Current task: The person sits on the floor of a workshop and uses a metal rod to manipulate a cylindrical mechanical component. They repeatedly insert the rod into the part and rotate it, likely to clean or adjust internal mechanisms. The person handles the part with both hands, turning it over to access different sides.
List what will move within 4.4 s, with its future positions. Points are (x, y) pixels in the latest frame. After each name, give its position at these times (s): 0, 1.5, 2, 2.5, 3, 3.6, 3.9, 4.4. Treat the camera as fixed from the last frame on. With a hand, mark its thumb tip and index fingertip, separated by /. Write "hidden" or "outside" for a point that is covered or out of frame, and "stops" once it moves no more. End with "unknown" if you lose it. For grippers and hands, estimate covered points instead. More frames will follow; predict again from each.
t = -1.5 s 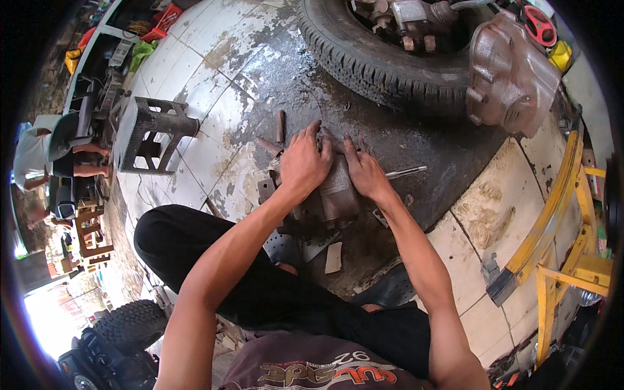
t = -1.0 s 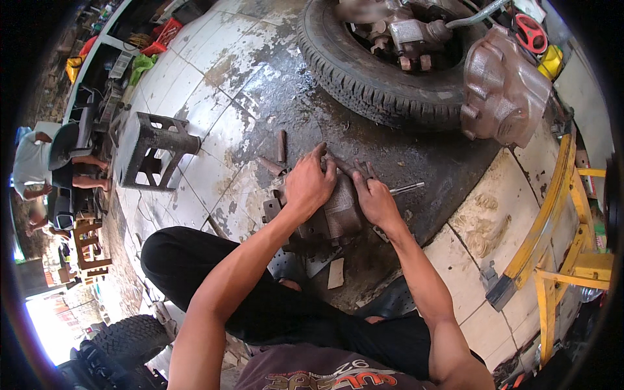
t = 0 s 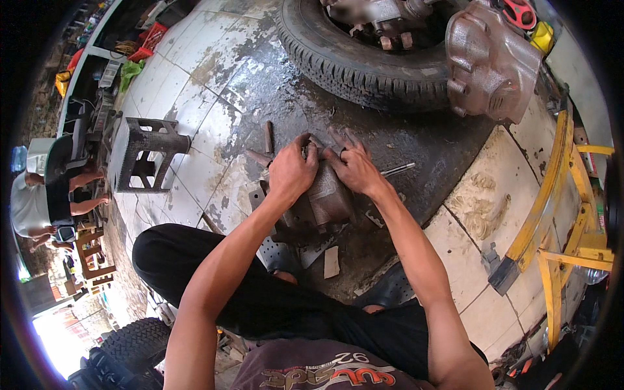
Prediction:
flat brown sanding block: (331, 148) (330, 147) (333, 160) (330, 150) (336, 165) (349, 136) (353, 133) (355, 123)
left hand: (314, 145)/(307, 138) (310, 143)/(300, 132) (310, 145)/(298, 134) (313, 145)/(301, 134) (312, 145)/(300, 136) (311, 144)/(301, 135) (313, 143)/(307, 143) (332, 117)/(337, 120)
right hand: (326, 159)/(325, 146) (337, 159)/(330, 157) (343, 164)/(329, 159) (337, 170)/(335, 148) (341, 181)/(338, 154) (351, 133)/(357, 147) (352, 138)/(349, 132) (376, 122)/(351, 122)

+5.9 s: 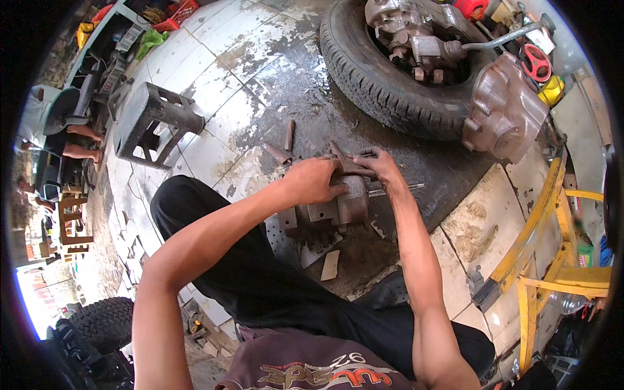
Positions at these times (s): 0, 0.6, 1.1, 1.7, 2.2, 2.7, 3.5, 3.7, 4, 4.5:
flat brown sanding block: (353, 168) (351, 163) (354, 166) (357, 170) (357, 172) (356, 164) (355, 160) (358, 163) (372, 174) (354, 173)
left hand: (344, 191)/(333, 169) (359, 189)/(327, 152) (358, 182)/(334, 160) (357, 183)/(334, 161) (359, 184)/(335, 162) (360, 185)/(337, 163) (357, 179)/(340, 161) (352, 174)/(341, 162) (355, 179)/(349, 163) (358, 189)/(333, 166)
right hand: (353, 158)/(355, 157) (350, 159)/(346, 156) (351, 156)/(352, 151) (351, 154)/(350, 150) (351, 156)/(350, 154) (354, 155)/(357, 150) (357, 148)/(362, 148) (359, 149)/(363, 151) (360, 163)/(369, 167) (353, 158)/(359, 159)

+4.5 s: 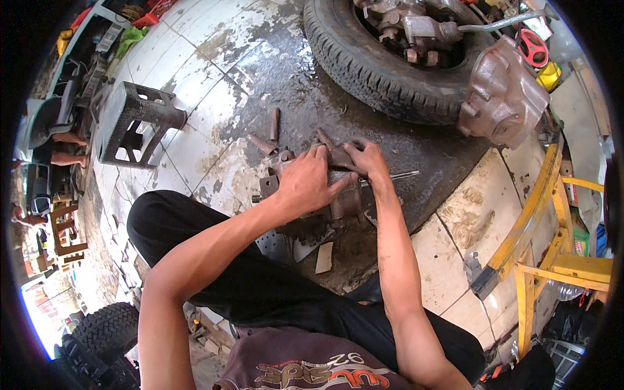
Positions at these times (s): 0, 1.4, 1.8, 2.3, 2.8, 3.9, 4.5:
left hand: (350, 180)/(322, 156) (360, 187)/(324, 131) stops

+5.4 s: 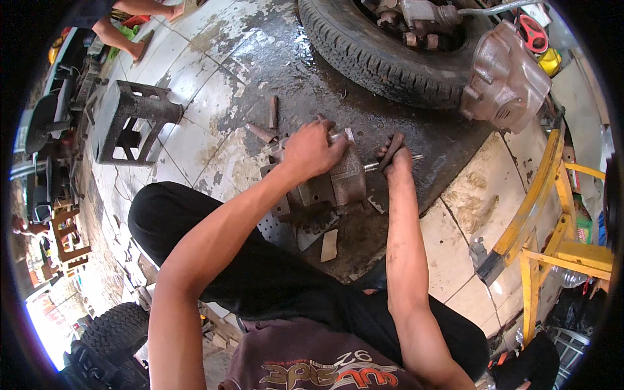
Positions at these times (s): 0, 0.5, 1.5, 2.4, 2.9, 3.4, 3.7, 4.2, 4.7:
metal gearbox housing with shaft: (325, 179) (324, 178) (324, 181) (323, 181) (325, 182) (326, 175) (321, 170) (325, 168) (334, 166)
flat brown sanding block: (391, 151) (392, 153) (381, 142) (381, 143) (372, 144) (383, 133) (381, 132) (382, 132) (384, 145)
left hand: (346, 140)/(328, 127) (356, 139)/(342, 132) (352, 128)/(340, 138) (349, 124)/(337, 138) (338, 115)/(330, 127) (365, 173)/(355, 151) (370, 247)/(355, 220) (365, 231)/(355, 198) (366, 185)/(355, 154)
right hand: (399, 131)/(389, 134) (400, 132)/(390, 134) (385, 129)/(377, 128) (382, 130)/(375, 126) (374, 131)/(369, 125) (381, 121)/(373, 125) (381, 123)/(377, 126) (384, 124)/(378, 129) (387, 140)/(384, 142)

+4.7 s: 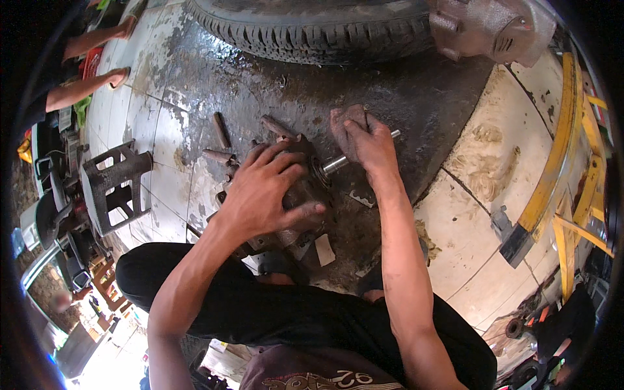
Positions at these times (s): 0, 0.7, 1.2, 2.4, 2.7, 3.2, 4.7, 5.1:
flat brown sanding block: (348, 128) (351, 132) (319, 159) (310, 217) (308, 218) (310, 218) (311, 223) (298, 190)
left hand: (319, 205)/(298, 168) (300, 272)/(294, 266) (307, 234)/(271, 163) (281, 205)/(266, 163) (277, 202)/(265, 163) (275, 198)/(266, 161) (262, 185)/(251, 179) (273, 175)/(262, 168)
right hand: (348, 122)/(348, 122) (347, 125)/(345, 122) (319, 159)/(321, 151) (298, 236)/(309, 193) (298, 239)/(309, 196) (299, 222)/(305, 194) (299, 231)/(308, 193) (296, 208)/(301, 180)

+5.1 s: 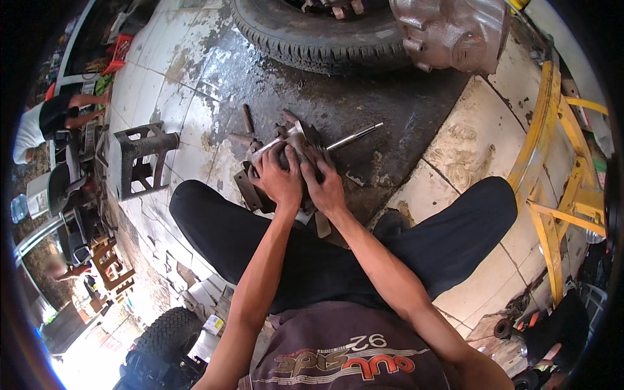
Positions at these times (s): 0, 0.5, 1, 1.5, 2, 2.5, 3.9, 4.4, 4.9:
flat brown sanding block: (307, 159) (308, 157) (304, 160) (308, 172) (308, 169) (312, 171) (310, 182) (309, 178) (307, 173)
right hand: (305, 170)/(310, 154) (301, 168)/(309, 148) (292, 165)/(303, 141) (288, 165)/(300, 143) (299, 170)/(314, 154) (301, 174)/(318, 160) (295, 185)/(315, 159) (297, 182)/(312, 156) (297, 182)/(312, 155)

